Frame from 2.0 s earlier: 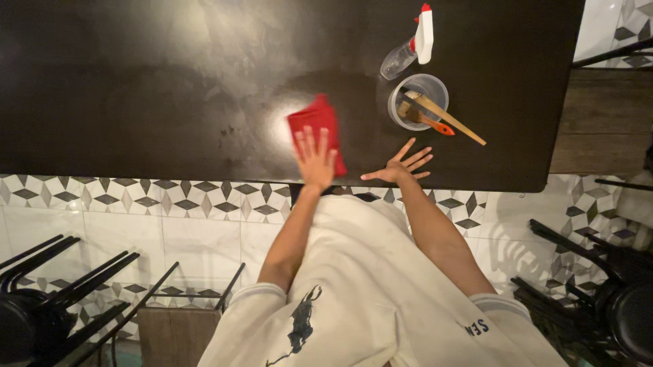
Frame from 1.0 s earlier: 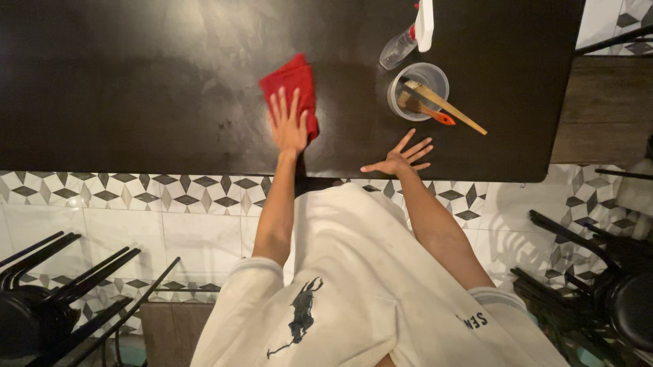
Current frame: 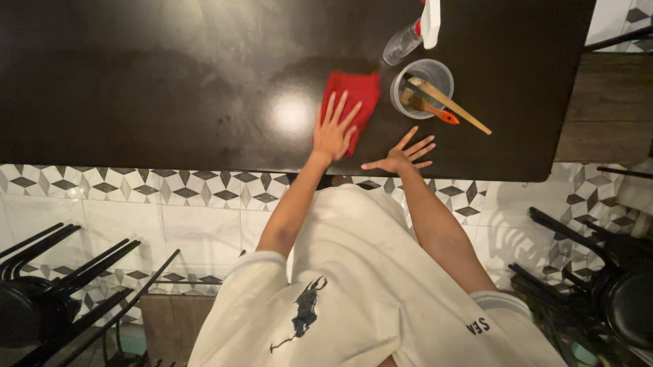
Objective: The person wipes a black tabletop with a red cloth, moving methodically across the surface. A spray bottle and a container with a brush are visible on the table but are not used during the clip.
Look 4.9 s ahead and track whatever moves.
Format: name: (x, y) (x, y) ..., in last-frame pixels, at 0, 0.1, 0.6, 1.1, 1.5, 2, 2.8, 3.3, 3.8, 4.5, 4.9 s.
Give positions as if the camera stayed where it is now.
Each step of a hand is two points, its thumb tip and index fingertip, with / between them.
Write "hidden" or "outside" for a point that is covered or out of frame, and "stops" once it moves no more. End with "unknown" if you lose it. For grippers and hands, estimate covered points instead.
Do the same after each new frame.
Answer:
red cloth: (349, 107) (351, 86) (345, 119) (321, 125) (285, 98) (304, 115) (299, 101) (327, 102) (338, 118) (340, 114) (306, 139)
left hand: (354, 128)/(358, 104) (354, 104)/(358, 79) (351, 137)/(354, 113) (335, 146)/(330, 122) (300, 114)/(288, 92) (308, 134)/(308, 111) (311, 122)/(308, 94) (331, 127)/(339, 103) (347, 140)/(353, 119) (341, 138)/(348, 115) (322, 154)/(318, 132)

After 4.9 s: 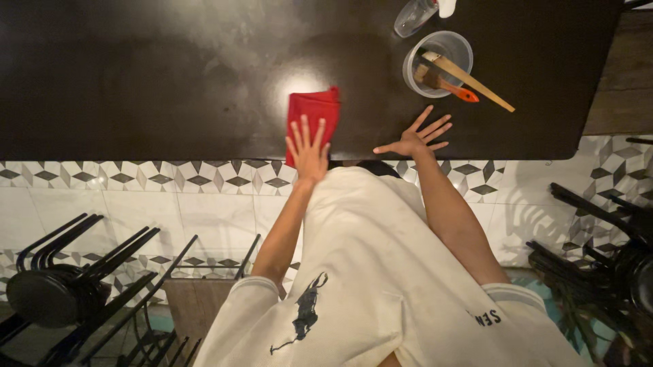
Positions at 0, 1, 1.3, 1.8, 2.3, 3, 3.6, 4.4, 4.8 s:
red cloth: (311, 124) (288, 94) (345, 111) (320, 109) (292, 100) (317, 115) (311, 88) (361, 90) (359, 100)
left hand: (329, 139)/(323, 116) (305, 110)/(297, 87) (353, 133)/(359, 112) (334, 126)/(330, 104) (311, 114)/(303, 93) (330, 135)/(327, 113) (321, 108)/(317, 85) (274, 107)/(263, 87) (252, 110)/(239, 87)
right hand: (374, 148)/(435, 108) (375, 147)/(435, 106) (376, 146)/(436, 105) (376, 149)/(436, 107) (377, 149)/(436, 109) (377, 148)/(438, 108) (377, 150)/(438, 110) (333, 97)/(362, 60) (332, 114)/(356, 78)

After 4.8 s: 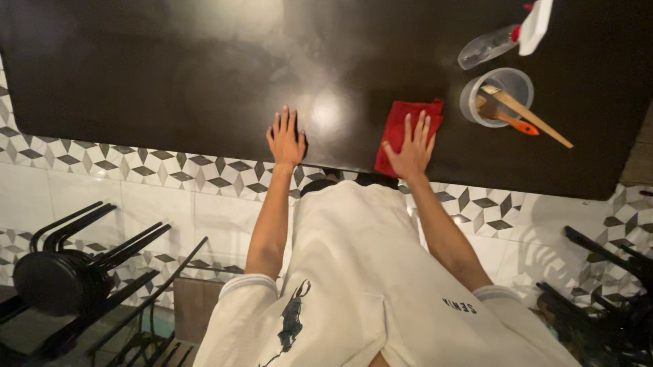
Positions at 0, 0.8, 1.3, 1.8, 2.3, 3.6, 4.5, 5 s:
red cloth: (409, 135) (360, 133) (394, 136) (404, 126) (404, 119) (407, 107) (360, 133) (349, 124)
right hand: (381, 145)/(409, 114) (340, 142)/(346, 118) (372, 133)/(391, 113) (382, 121)/(404, 103) (382, 122)/(395, 100) (385, 110)/(396, 90) (349, 155)/(346, 133) (336, 141)/(331, 119)

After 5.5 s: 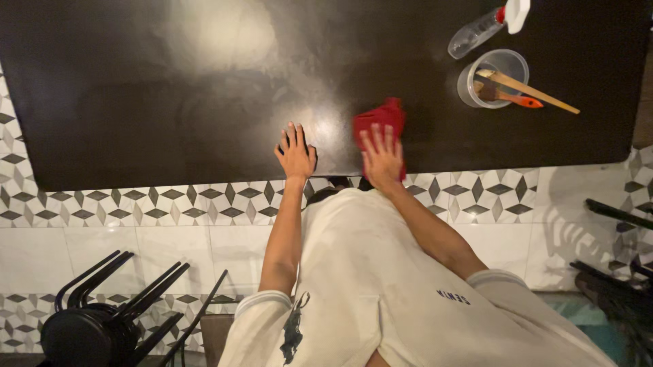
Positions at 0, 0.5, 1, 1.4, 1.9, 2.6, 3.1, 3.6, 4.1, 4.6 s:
red cloth: (381, 136) (410, 134) (425, 119) (396, 110) (388, 125) (398, 127) (376, 85) (371, 88) (329, 81) (322, 78)
orange-handled brush: (511, 98) (511, 98) (511, 98) (511, 98) (511, 98) (513, 101) (532, 102) (534, 136) (454, 163) (428, 121)
left hand: (310, 146)/(298, 125) (309, 147)/(298, 125) (311, 146)/(300, 124) (311, 144)/(300, 122) (372, 127)/(346, 115) (393, 121)/(385, 107) (370, 75)/(351, 71) (386, 160)/(373, 134) (363, 117)/(348, 104) (351, 170)/(338, 139)
right hand: (365, 152)/(366, 129) (387, 140)/(398, 118) (401, 128)/(415, 106) (385, 126)/(388, 103) (504, 128)/(527, 125) (521, 106)/(524, 104) (547, 104)/(543, 96) (549, 137)/(548, 130) (460, 166)/(461, 153) (426, 131)/(430, 119)

